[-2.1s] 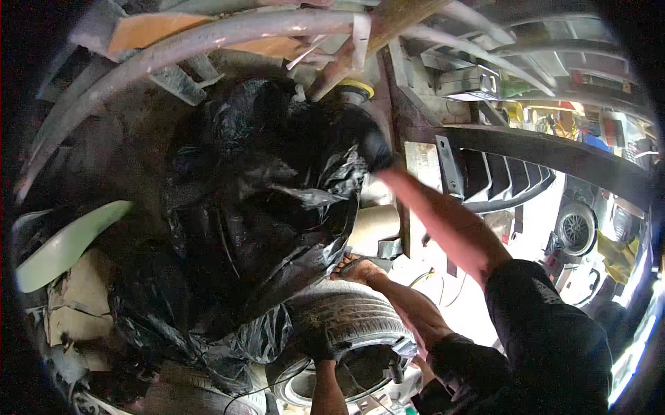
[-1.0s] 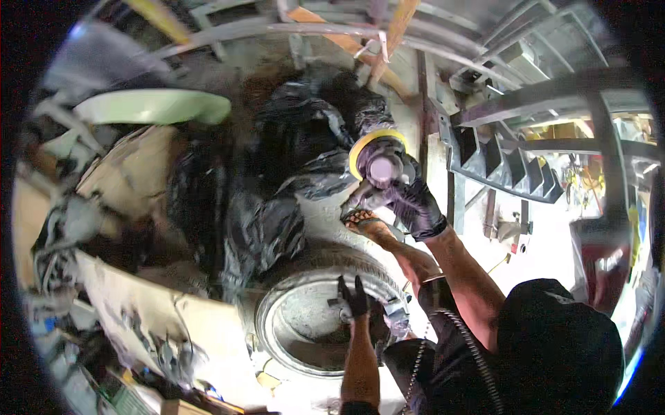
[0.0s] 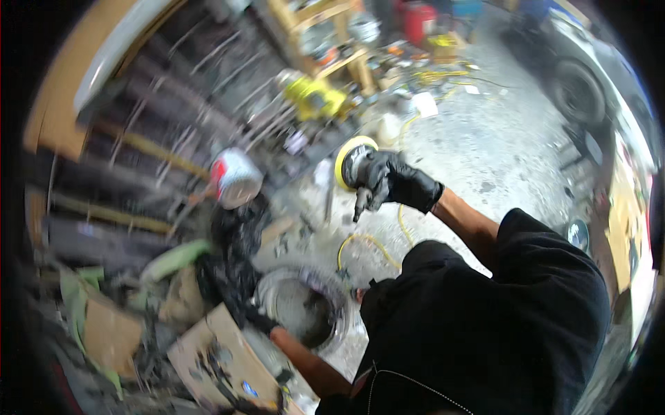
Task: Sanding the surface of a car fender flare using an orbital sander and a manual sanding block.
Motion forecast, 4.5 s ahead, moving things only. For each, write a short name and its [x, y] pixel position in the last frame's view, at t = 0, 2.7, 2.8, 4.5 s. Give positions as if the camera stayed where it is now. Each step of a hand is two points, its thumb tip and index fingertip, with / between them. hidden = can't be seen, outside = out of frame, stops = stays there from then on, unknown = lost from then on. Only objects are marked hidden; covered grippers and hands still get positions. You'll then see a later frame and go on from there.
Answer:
pneumatic orbital sander with yellow pad: [359, 168] [562, 4] [562, 3] outside
left hand: [257, 299]/[243, 301] [502, 11]/[501, 13] [502, 11]/[501, 13] outside
right hand: [398, 165]/[378, 178] [567, 6]/[566, 6] [567, 5]/[566, 5] unknown

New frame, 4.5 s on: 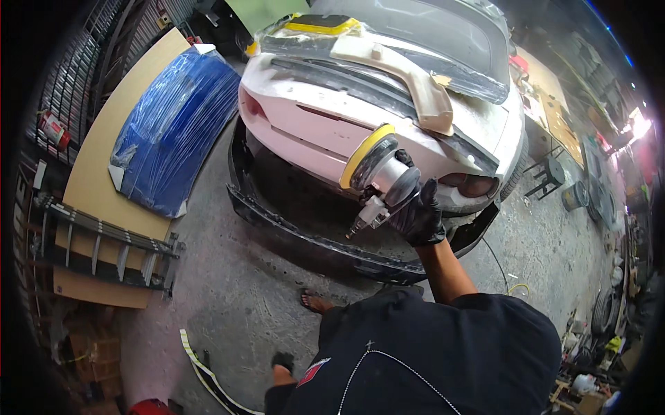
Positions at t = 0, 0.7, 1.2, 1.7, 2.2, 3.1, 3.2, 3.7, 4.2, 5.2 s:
pneumatic orbital sander with yellow pad: [378, 171] [169, 168] [132, 124] [160, 91] [175, 62] [198, 34] [199, 38] [198, 27] [201, 28] [224, 30]
left hand: [295, 359]/[295, 354] [231, 347]/[231, 343] [168, 276]/[171, 277] [140, 167]/[142, 170] [172, 71]/[176, 66] [191, 36]/[198, 31] [192, 39]/[198, 37] [188, 34]/[194, 32] [201, 29]/[198, 36] [225, 26]/[225, 34]
right hand: [436, 177]/[392, 160] [187, 156]/[176, 155] [138, 118]/[139, 117] [159, 90]/[166, 89] [171, 60]/[176, 61] [209, 18]/[213, 13] [201, 23]/[202, 17] [196, 23]/[195, 25] [199, 22]/[195, 28] [196, 45]/[196, 45]

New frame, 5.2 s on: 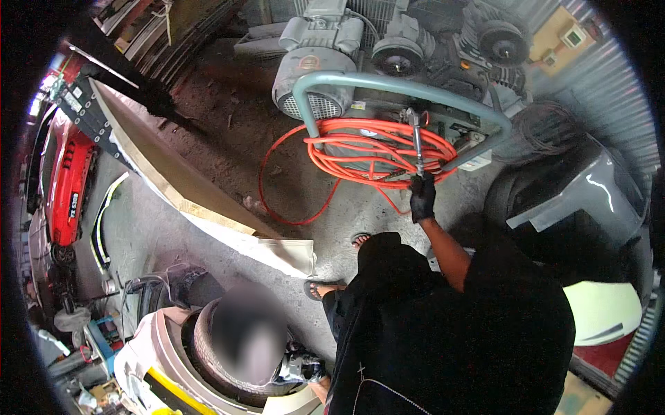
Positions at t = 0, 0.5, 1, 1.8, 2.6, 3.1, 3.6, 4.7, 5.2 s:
pneumatic orbital sander with yellow pad: [293, 366] [242, 317] [236, 339] [244, 389] outside outside outside outside outside
orange air hose: [379, 153] [379, 162] [365, 231] [318, 269] outside outside outside outside outside
slim metal air tool: [418, 140] [347, 236] [277, 347] [257, 387] outside outside outside outside outside
left hand: [320, 368]/[308, 349] [264, 307]/[242, 264] [249, 361]/[217, 326] [258, 405]/[236, 381] outside outside outside outside outside
right hand: [415, 177]/[418, 173] [405, 225]/[402, 215] [319, 317]/[304, 300] [276, 361]/[272, 350] outside outside outside outside outside

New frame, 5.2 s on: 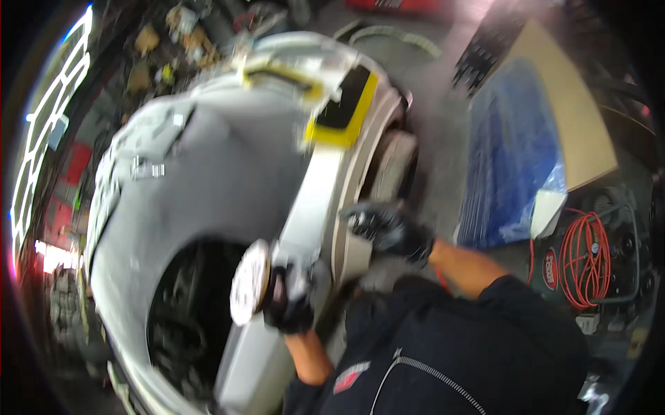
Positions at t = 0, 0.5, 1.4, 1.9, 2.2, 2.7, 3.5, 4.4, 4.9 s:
pneumatic orbital sander with yellow pad: [265, 282] [395, 299] [419, 323] [431, 292] [447, 273] [457, 257] [476, 183] [502, 114] [503, 114]
orange air hose: [442, 278] [572, 240] [544, 235] [575, 252] [539, 255] [545, 265] [499, 240] [508, 163] [512, 161]
long carbon fiber panel with yellow edge: [344, 106] [344, 106] [344, 106] [344, 106] [344, 106] [344, 106] [344, 106] [345, 107] [391, 90]
left hand: [281, 280]/[283, 262] [406, 298]/[383, 265] [441, 332]/[445, 299] [447, 314]/[441, 280] [451, 282]/[445, 265] [464, 262]/[465, 255] [490, 199]/[486, 204] [305, 147]/[305, 146] [379, 57]/[372, 64]
right hand: [354, 230]/[347, 215] [488, 275]/[484, 261] [505, 287]/[491, 276] [488, 305]/[474, 271] [489, 300]/[488, 262] [473, 295]/[479, 269] [497, 186]/[486, 177] [525, 109]/[509, 105] [525, 114]/[510, 109]

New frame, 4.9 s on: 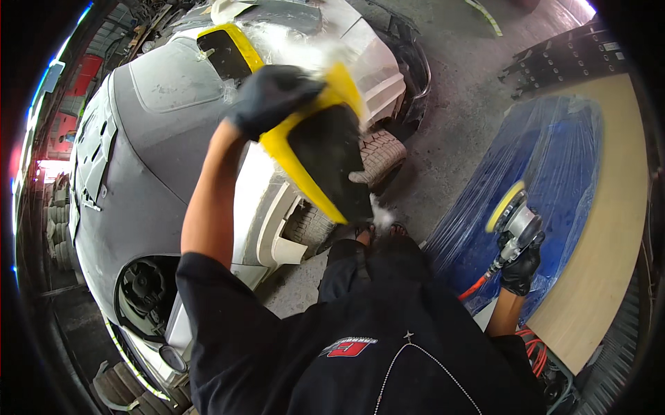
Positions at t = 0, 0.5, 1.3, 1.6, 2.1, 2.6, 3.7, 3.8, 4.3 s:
pneumatic orbital sander with yellow pad: [514, 216] [442, 223] [357, 193] [359, 191] [425, 206] [437, 208] [412, 184] [408, 181] [410, 177]
orange air hose: [473, 287] [448, 293] [384, 240] [382, 240] [434, 265] [443, 276] [437, 245] stops
long carbon fiber panel with yellow edge: [324, 150] [356, 186] [352, 188] [350, 185] [360, 184] stops
left hand: [317, 87]/[309, 93] [393, 147]/[384, 143] [386, 140]/[387, 127] [313, 208]/[311, 205] [321, 195]/[320, 208] [322, 184]/[315, 197] [330, 185]/[314, 190] stops
right hand: [541, 241]/[529, 216] [462, 236]/[454, 229] [364, 204]/[362, 193] [365, 200]/[363, 191] [447, 206]/[438, 200] [468, 206]/[455, 200] [420, 180]/[421, 173] [416, 177]/[417, 170] [419, 174]/[418, 169]

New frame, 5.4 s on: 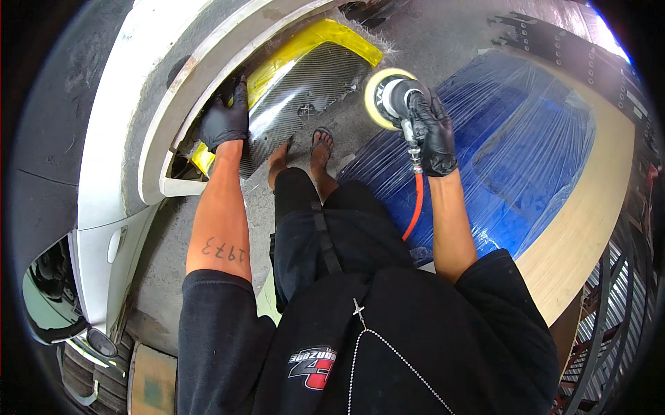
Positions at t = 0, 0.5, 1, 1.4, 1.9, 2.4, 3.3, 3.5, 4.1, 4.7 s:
pneumatic orbital sander with yellow pad: [397, 101] [378, 102] [395, 100] [378, 104] [395, 98] [379, 100] [385, 101] [375, 102] [388, 93] [371, 101]
right hand: [419, 99]/[416, 88] [392, 103]/[389, 90] [411, 103]/[411, 87] [393, 105]/[392, 92] [411, 94]/[411, 82] [397, 101]/[396, 87] [402, 104]/[402, 89] [393, 102]/[393, 87] [407, 94]/[406, 81] [389, 101]/[385, 89]

